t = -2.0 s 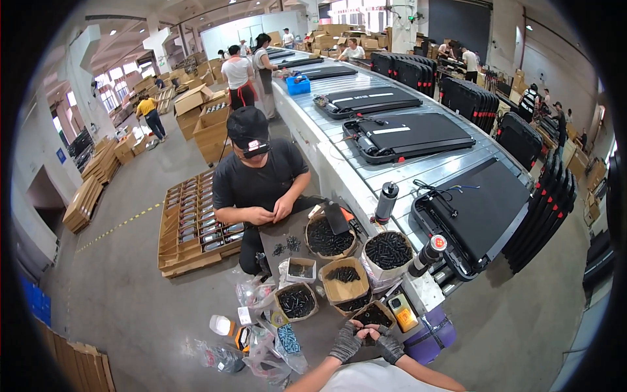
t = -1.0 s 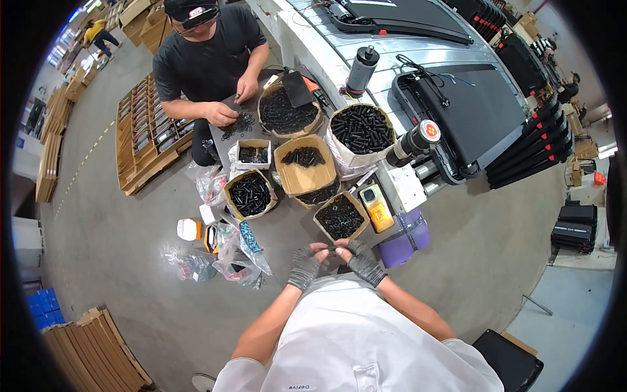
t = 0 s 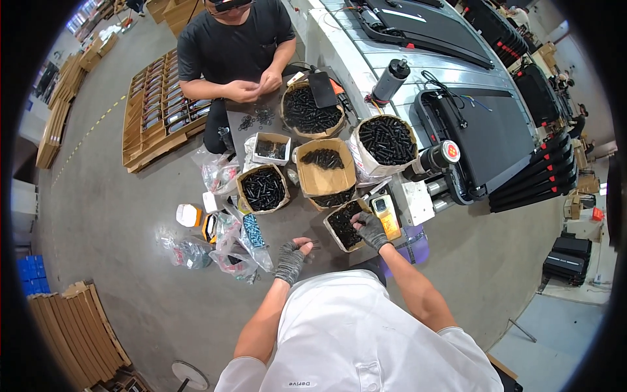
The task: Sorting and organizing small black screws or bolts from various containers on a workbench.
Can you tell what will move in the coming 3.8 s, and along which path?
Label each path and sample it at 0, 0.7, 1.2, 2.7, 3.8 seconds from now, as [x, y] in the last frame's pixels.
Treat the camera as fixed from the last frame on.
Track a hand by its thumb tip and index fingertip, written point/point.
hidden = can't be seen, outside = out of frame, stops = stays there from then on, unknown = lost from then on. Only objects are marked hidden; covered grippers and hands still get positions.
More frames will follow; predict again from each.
small black bolt: [312, 243] [325, 235] [324, 235] [341, 232] hidden
handful of small black fasteners: [357, 224] [357, 230] [359, 232] [347, 241] hidden
left hand: [309, 245]/[309, 242] [322, 239]/[323, 235] [324, 237]/[323, 233] [338, 233]/[341, 230] [339, 224]/[343, 221]
right hand: [354, 226]/[351, 221] [359, 224]/[353, 219] [364, 221]/[355, 216] [352, 235]/[349, 231] [351, 216]/[337, 217]

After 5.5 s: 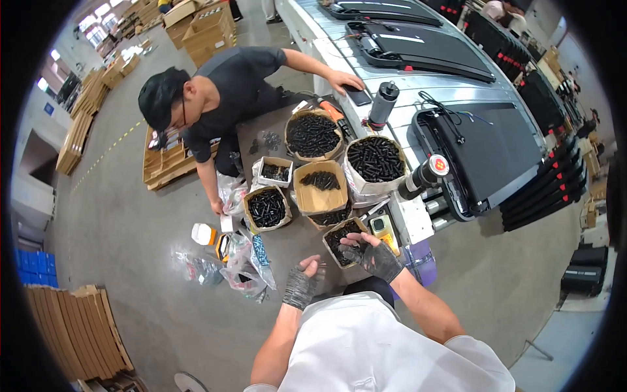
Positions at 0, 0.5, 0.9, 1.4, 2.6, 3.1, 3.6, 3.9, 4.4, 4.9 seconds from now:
small black bolt: [319, 260] [323, 249] [326, 243] [328, 239] [339, 244] [340, 245] [338, 240] stops
left hand: [317, 262]/[319, 256] [319, 251]/[323, 244] [322, 246]/[324, 239] [324, 242]/[327, 236] [332, 244]/[338, 241] [336, 246]/[342, 245] [332, 241]/[338, 239] [334, 240]/[339, 237] [334, 241]/[340, 238] [330, 239]/[335, 237]
right hand: [364, 237]/[353, 237] [359, 248]/[352, 237] [357, 244]/[350, 238] [351, 246]/[349, 240] [357, 244]/[354, 239] [350, 245]/[348, 241] [357, 246]/[353, 240] [353, 249]/[351, 245] [349, 248]/[349, 244] [351, 242]/[348, 238]

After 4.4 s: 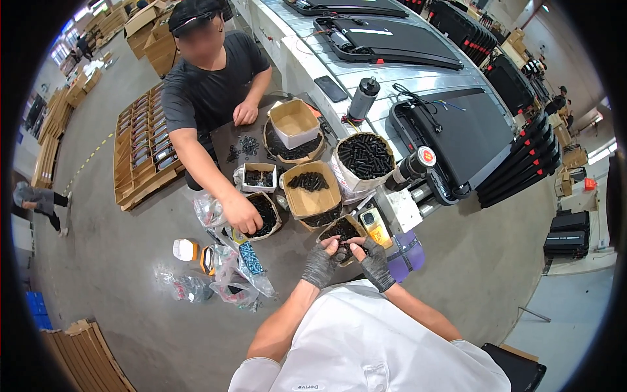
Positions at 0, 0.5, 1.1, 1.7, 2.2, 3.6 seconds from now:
handful of small black fasteners: [348, 250] [348, 247] [340, 243] [310, 188] [299, 217] hidden
left hand: [334, 241]/[338, 238] [329, 240]/[333, 237] [331, 239]/[336, 235] [297, 250]/[297, 242] [306, 220]/[299, 207] [301, 300]/[305, 298]
right hand: [352, 246]/[351, 243] [350, 240]/[346, 236] [338, 241]/[335, 235] [312, 193]/[310, 188] [305, 207]/[304, 204] [327, 278]/[321, 276]

